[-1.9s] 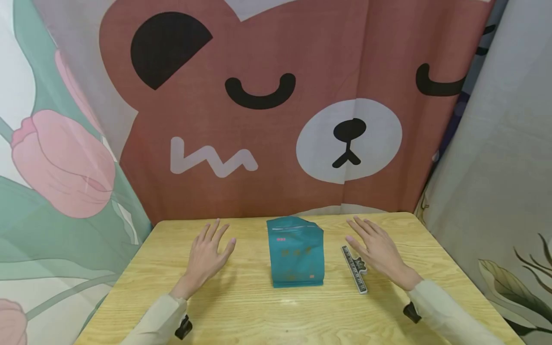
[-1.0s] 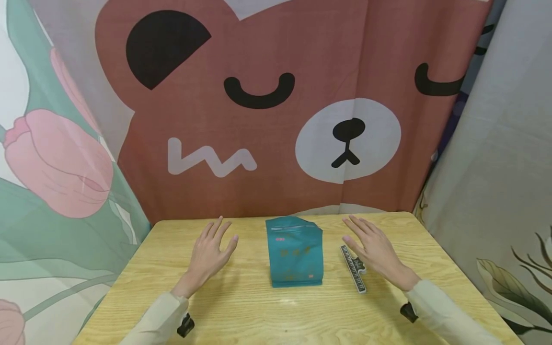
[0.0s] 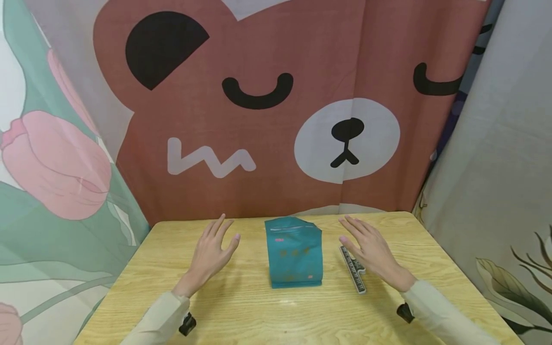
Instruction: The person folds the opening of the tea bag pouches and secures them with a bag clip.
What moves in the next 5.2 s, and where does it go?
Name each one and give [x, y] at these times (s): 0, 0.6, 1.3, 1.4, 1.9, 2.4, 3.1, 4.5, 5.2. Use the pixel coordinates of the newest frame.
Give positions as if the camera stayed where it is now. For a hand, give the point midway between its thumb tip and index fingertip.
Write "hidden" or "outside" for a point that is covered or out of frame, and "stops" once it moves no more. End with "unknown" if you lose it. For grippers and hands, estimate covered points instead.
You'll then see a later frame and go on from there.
left hand: [238, 229] [242, 227] [246, 224] stops

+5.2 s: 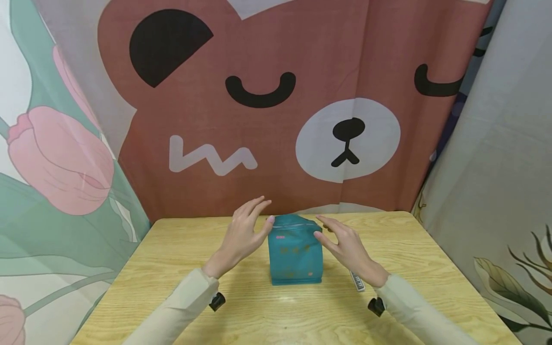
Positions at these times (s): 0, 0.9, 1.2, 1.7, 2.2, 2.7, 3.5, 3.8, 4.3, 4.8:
left hand: [275, 210] [280, 211] [283, 212] [290, 214] [296, 216] [298, 218] [301, 218] [303, 218] [306, 219] [308, 219]

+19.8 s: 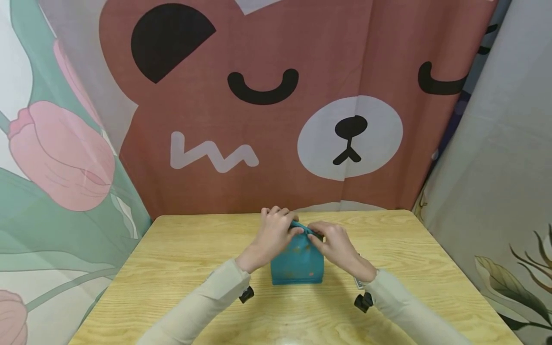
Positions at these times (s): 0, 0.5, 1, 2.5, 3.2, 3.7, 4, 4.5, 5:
right hand: [309, 234] [307, 233] [307, 233] [316, 239] [319, 239] [329, 243] [334, 246] [345, 249] [348, 255]

